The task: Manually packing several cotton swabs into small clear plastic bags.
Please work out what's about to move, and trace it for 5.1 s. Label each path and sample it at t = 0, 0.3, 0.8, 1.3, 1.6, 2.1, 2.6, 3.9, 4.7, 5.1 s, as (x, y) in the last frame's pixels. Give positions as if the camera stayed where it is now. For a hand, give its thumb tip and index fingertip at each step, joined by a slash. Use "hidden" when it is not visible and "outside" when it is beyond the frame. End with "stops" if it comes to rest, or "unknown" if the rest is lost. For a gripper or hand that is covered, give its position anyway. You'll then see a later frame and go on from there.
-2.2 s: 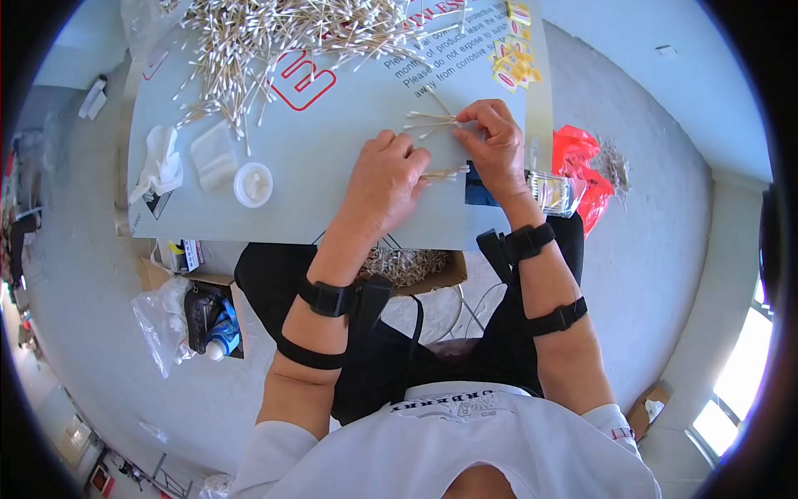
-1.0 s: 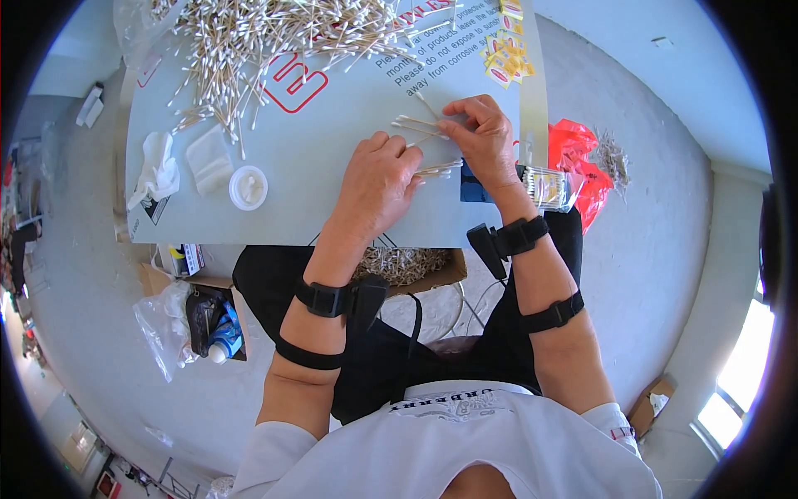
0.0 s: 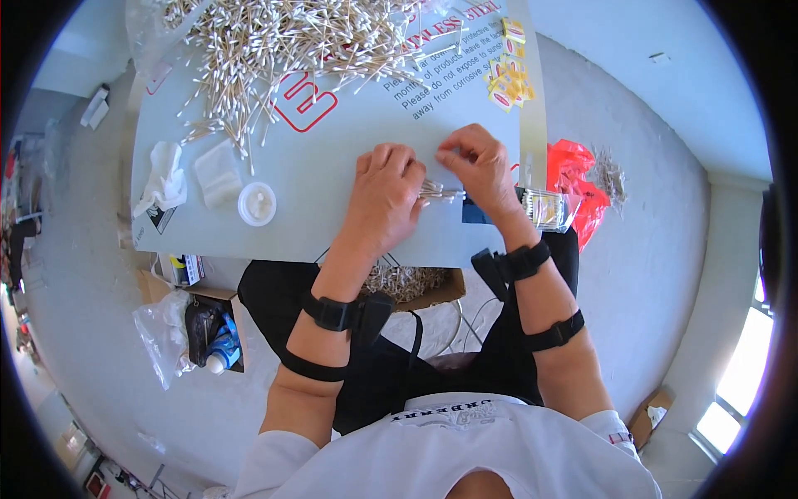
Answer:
bunch of cotton swabs: (435, 192) (431, 192) (431, 193) (437, 193) (439, 192) (437, 191) (435, 175) (436, 173) (442, 175) (443, 177)
left hand: (420, 197)/(422, 173) (423, 204)/(420, 182) (424, 205)/(422, 182) (426, 203)/(421, 181) (425, 204)/(422, 178) (424, 203)/(421, 178) (435, 190)/(424, 145) (431, 182)/(410, 135) (452, 197)/(433, 144) (453, 205)/(442, 149)
right hand: (437, 157)/(442, 148) (419, 88)/(421, 73) (418, 94)/(431, 95) (439, 126)/(449, 128) (434, 109)/(438, 116) (448, 152)/(446, 138) (465, 173)/(464, 162) (458, 172)/(458, 151) (459, 156)/(463, 155) (458, 160)/(462, 157)

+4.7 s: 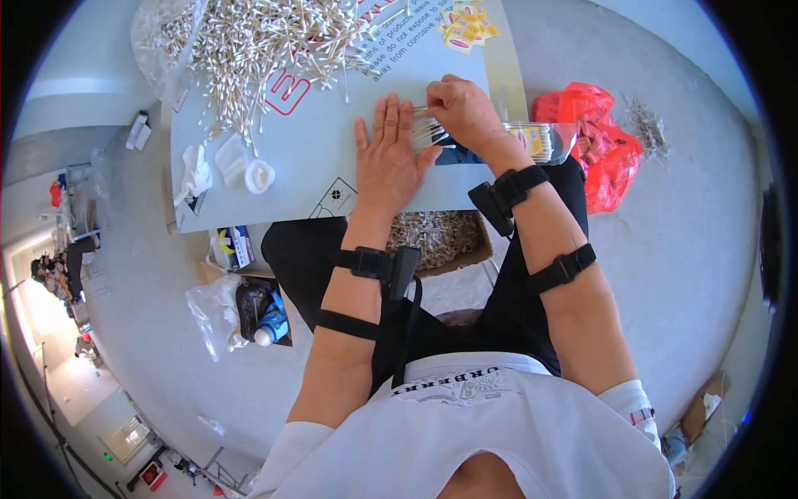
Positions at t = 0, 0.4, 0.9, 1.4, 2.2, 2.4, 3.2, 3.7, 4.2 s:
bunch of cotton swabs: (421, 128) (425, 130) (428, 131) (430, 127) (433, 130) (432, 130) (442, 136) stops
left hand: (437, 147)/(405, 101) (439, 155)/(414, 104) (440, 154)/(417, 105) (395, 110)/(374, 88) unknown
right hand: (436, 107)/(439, 106) (438, 112)/(441, 109) (445, 107)/(445, 108) (453, 95)/(449, 78) (456, 134)/(461, 133) (458, 132)/(460, 130) (470, 112)/(466, 95) (462, 121)/(455, 97) (470, 112)/(466, 93)

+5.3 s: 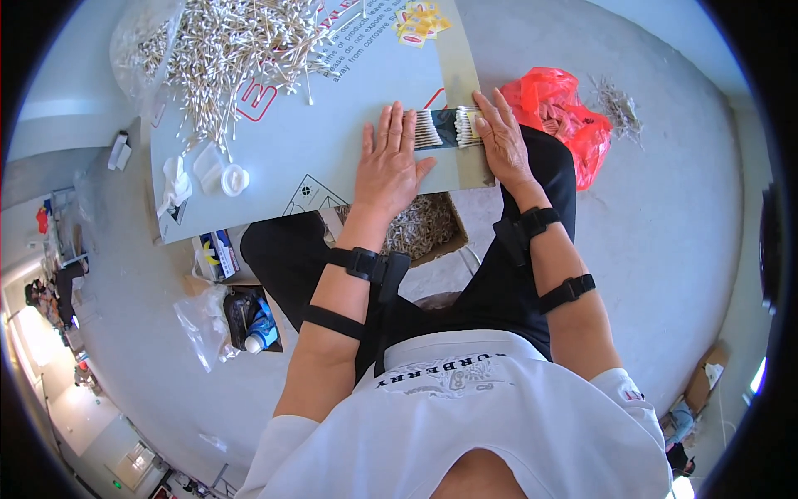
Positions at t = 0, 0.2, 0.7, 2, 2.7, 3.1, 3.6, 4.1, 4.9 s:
bunch of cotton swabs: (415, 128) (428, 129) (447, 125) (465, 126) hidden hidden hidden hidden hidden
left hand: (431, 158)/(410, 111) (451, 160)/(431, 110) (446, 127)/(427, 93) (429, 94)/(440, 83) (311, 102)/(302, 98) (355, 136)/(350, 134) (354, 141)/(350, 137) (357, 135)/(332, 99) (362, 137)/(349, 121)
right hand: (477, 119)/(477, 93) (473, 119)/(472, 94) (473, 121)/(472, 95) (491, 97)/(487, 109) (429, 104)/(432, 87) (332, 82)/(332, 66) (315, 81)/(317, 61) (374, 106)/(372, 90) (329, 76)/(332, 71)

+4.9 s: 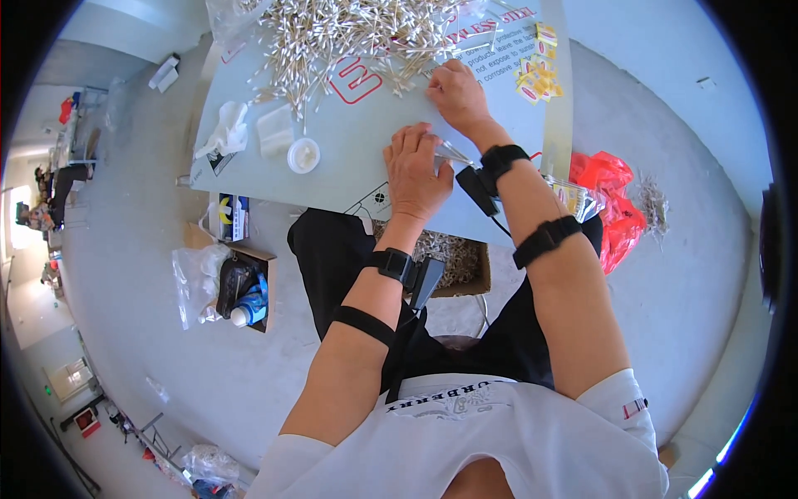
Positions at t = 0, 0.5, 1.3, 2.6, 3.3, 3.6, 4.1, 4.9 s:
bunch of cotton swabs: (451, 152) (458, 156) (441, 161) (445, 170) (446, 170) (447, 170) (457, 168) (456, 153)
left hand: (443, 164)/(438, 144) (444, 165)/(443, 143) (377, 79)/(367, 86) (413, 130)/(422, 119) (424, 137)/(424, 131) (425, 139)/(425, 132) (442, 143)/(442, 139) (464, 167)/(452, 114)
right hand: (429, 90)/(433, 86) (462, 166)/(461, 140) (460, 178)/(461, 158) (459, 180)/(463, 166) (460, 179)/(467, 165) (462, 178)/(469, 165) (464, 173)/(476, 135) (497, 168)/(496, 142)

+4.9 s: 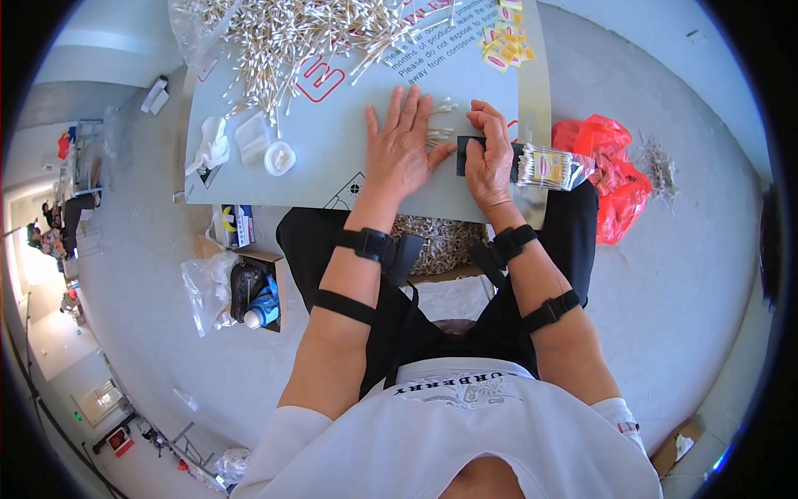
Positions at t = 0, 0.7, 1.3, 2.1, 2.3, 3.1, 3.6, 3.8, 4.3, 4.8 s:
bunch of cotton swabs: (436, 133) (425, 137) (424, 141) (428, 143) (428, 143) (430, 145) (429, 146) (428, 147) stops
left hand: (447, 146)/(426, 95) (415, 165)/(414, 136) (416, 164)/(416, 136) (416, 145)/(413, 140) (415, 146)/(413, 141) (416, 150)/(415, 144) (414, 153)/(415, 146) (412, 159)/(414, 147) (406, 160)/(411, 149) unknown
right hand: (479, 143)/(473, 116) (453, 155)/(452, 142) (446, 157)/(447, 143) (442, 149)/(447, 140) (443, 147)/(447, 141) (452, 140)/(448, 125) (457, 142)/(451, 129) (451, 154)/(452, 146) (447, 165)/(448, 157) (451, 164)/(449, 152)

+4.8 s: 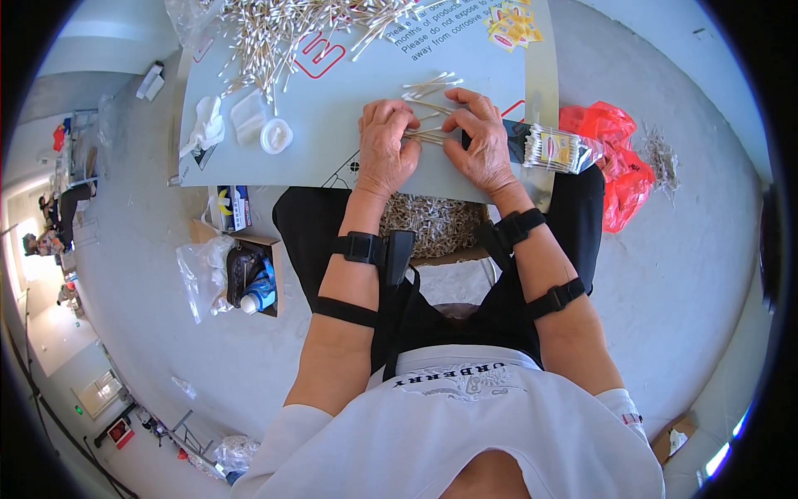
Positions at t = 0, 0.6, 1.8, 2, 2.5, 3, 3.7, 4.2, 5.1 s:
bunch of cotton swabs: (429, 131) (432, 135) (441, 131) (440, 130) (438, 132) (442, 130) (466, 134) (455, 132) (454, 129)
right hand: (455, 143)/(453, 131) (459, 128)/(456, 109) (449, 103)/(446, 95) (450, 107)/(450, 103) (439, 72)/(435, 70) (445, 80)/(442, 77) (504, 109)/(495, 91) (493, 107)/(493, 92) (473, 112)/(475, 108)

